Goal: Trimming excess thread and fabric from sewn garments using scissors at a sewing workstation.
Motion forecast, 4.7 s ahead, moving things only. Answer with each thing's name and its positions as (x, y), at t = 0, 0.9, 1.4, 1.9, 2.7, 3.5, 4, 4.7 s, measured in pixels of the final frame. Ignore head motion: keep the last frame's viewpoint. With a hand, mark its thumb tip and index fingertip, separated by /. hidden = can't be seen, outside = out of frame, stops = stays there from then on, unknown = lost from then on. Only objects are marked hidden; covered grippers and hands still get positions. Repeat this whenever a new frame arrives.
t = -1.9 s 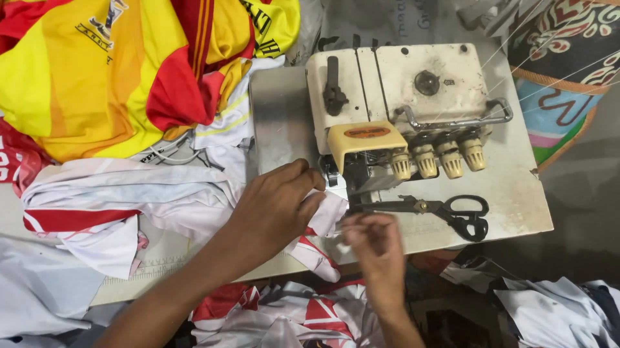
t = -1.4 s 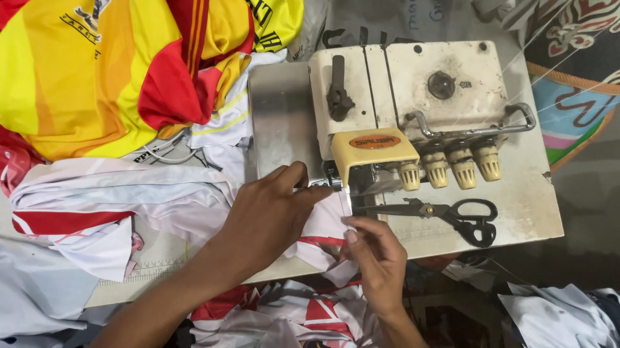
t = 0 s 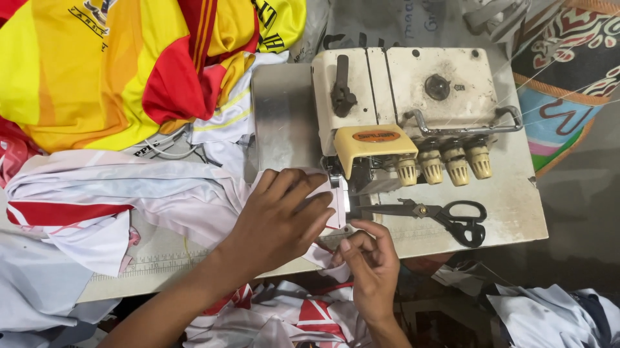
white and red jersey: (155, 196) (151, 197) (147, 200) (159, 202) (162, 204) (156, 209) (163, 203) (166, 198)
left hand: (331, 209)/(324, 201) (324, 174)/(320, 149) (317, 144)/(318, 121) (325, 255)/(320, 238) (330, 267)/(312, 245) (334, 245)/(327, 200) (303, 218)/(314, 207) (285, 193)/(321, 174)
right hand: (345, 243)/(350, 223) (340, 232)/(347, 213) (340, 232)/(340, 219) (347, 243)/(348, 236) (355, 237)/(354, 222) (351, 230)/(341, 226) (343, 240)/(338, 234) (336, 218)/(333, 209)

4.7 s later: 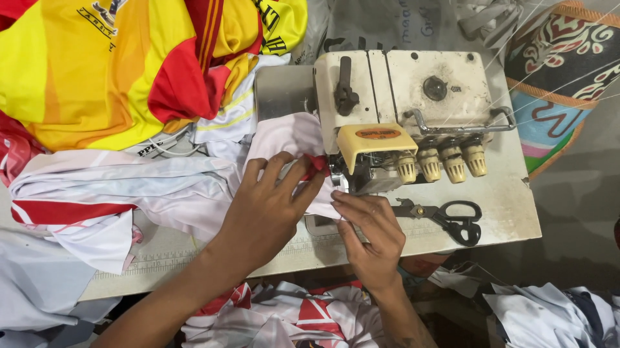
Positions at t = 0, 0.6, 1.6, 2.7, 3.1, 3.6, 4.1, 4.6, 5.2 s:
black tailor scissors: (431, 213) (431, 213) (431, 213) (435, 225) (439, 220) (377, 215) (398, 217) (357, 288) (308, 315)
white and red jersey: (170, 193) (167, 197) (170, 194) (146, 195) (135, 194) (136, 205) (135, 211) (135, 209) (128, 210)
left hand: (285, 190)/(320, 170) (321, 216)/(332, 204) (317, 215)/(325, 211) (295, 150)/(307, 134) (271, 159)/(278, 149) (297, 206)/(300, 207) (311, 229)/(315, 226) (262, 279)/(266, 272) (255, 282)/(255, 275)
right hand: (336, 214)/(332, 205) (361, 245)/(353, 244) (349, 266)/(348, 259) (378, 231)/(383, 214) (411, 242)/(391, 208) (364, 227)/(372, 229) (332, 210)/(352, 207) (336, 275)/(326, 261) (283, 303)/(276, 303)

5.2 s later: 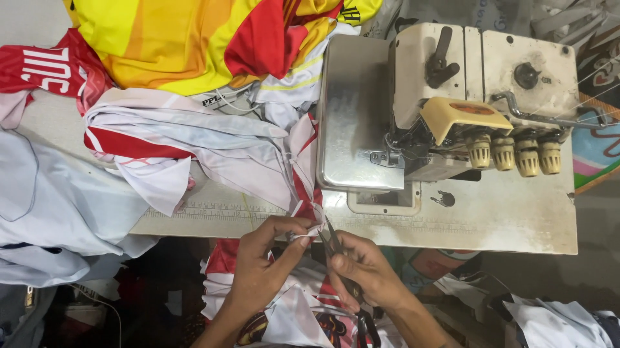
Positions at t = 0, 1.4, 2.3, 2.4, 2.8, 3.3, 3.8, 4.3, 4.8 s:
black tailor scissors: (349, 280) (341, 255) (335, 249) (349, 254) (339, 265) (325, 255) (373, 271) (370, 269) (365, 264)
white and red jersey: (203, 147) (189, 158) (191, 157) (190, 158) (194, 157) (200, 153) (205, 152) (214, 150) (223, 151)
left hand: (305, 239)/(306, 233) (282, 244)/(286, 243) (322, 253)/(325, 249) (309, 249)/(313, 242) (297, 249)/(292, 239) (314, 260)/(317, 257) (251, 219)/(244, 215) (315, 238)/(321, 235) (341, 262)/(348, 260)
right hand: (333, 263)/(321, 263) (340, 263)/(347, 255) (341, 260)/(348, 243) (358, 257)/(355, 250) (334, 272)/(341, 275) (324, 265)/(332, 253) (381, 258)/(372, 255) (358, 277)/(357, 288) (347, 270)/(357, 263)

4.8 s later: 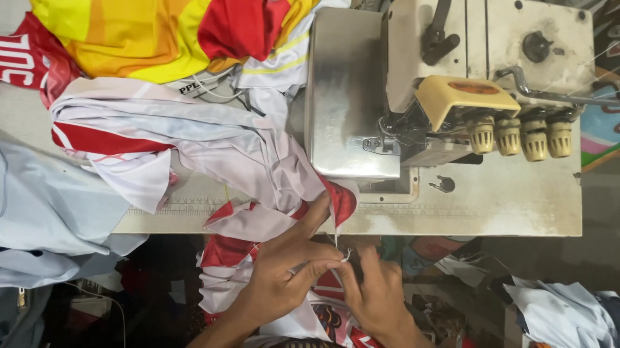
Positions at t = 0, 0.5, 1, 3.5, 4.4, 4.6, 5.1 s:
black tailor scissors: (356, 259) (383, 248) (480, 217) (508, 182) stops
white and red jersey: (194, 145) (184, 145) (178, 140) hidden hidden hidden hidden
white and red jersey: hidden hidden hidden hidden (259, 172) (253, 148) (239, 139)
knotted bundle of pink and white fabric pieces: hidden hidden hidden outside (123, 154) (173, 162) (173, 162)
left hand: (331, 259)/(337, 257) (242, 216)/(257, 223) (371, 146)/(397, 134) outside/(559, 320) (113, 152)/(101, 123) (296, 224)/(299, 168) (308, 187)/(279, 201)
right hand: (341, 263)/(351, 255) (372, 252)/(369, 232) (464, 216)/(443, 189) outside (388, 220)/(371, 201) (361, 226)/(342, 191) (386, 202)/(374, 198)

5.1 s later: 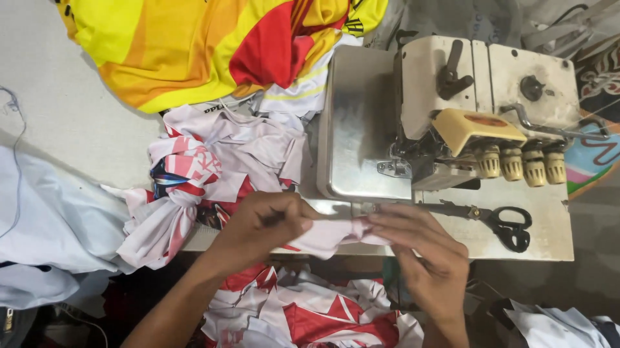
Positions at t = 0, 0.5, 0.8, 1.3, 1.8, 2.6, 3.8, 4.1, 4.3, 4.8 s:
white and red jersey: (247, 174) (251, 175) (257, 173) (267, 171) (259, 175) (267, 179) (276, 160) (276, 160) (273, 163) (274, 167)
left hand: (311, 221)/(282, 234) (305, 229)/(271, 225) (328, 245)/(338, 225) (357, 252)/(355, 247) (326, 272)/(327, 264) (370, 246)/(358, 241) (380, 172)/(395, 162) (378, 169)/(394, 160) (383, 169)/(393, 163) (404, 191)/(398, 179)
right hand: (384, 237)/(372, 233) (384, 276)/(375, 257) (354, 258)/(354, 232) (418, 205)/(416, 198) (396, 180)/(398, 174) (375, 250)/(380, 245) (409, 181)/(411, 176) (412, 186)/(408, 180) (380, 217)/(388, 215) (399, 244)/(392, 241)

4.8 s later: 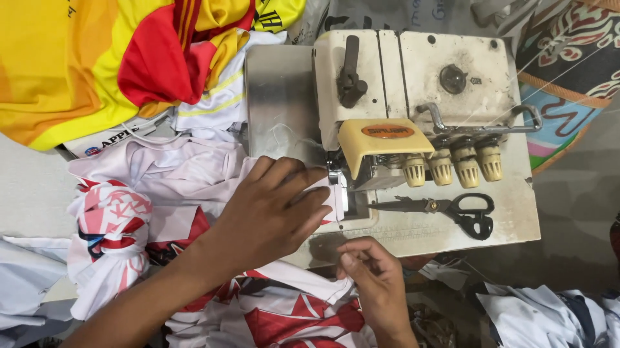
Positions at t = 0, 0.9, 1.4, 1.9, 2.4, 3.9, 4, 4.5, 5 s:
black tailor scissors: (444, 207) (444, 207) (457, 219) (370, 219) (378, 218) (430, 221) stops
white and red jersey: (184, 198) (167, 183) (165, 191) (184, 207) (185, 215) (189, 225) (192, 224) (198, 203) (193, 193)
left hand: (330, 208)/(320, 196) (301, 124)/(301, 107) (293, 161)/(281, 170) (309, 226)/(298, 235) (311, 255)/(301, 262) (311, 246)/(316, 247) (329, 260)/(321, 237) (310, 222)/(323, 213) (307, 205)/(318, 200)
right hand: (344, 258)/(338, 254) (347, 241)/(345, 233) (413, 235)/(400, 205) (361, 241)/(369, 231) (332, 224)/(355, 217) (324, 243)/(325, 220) (329, 236)/(323, 227) (340, 239)/(338, 236) (344, 230)/(345, 224)

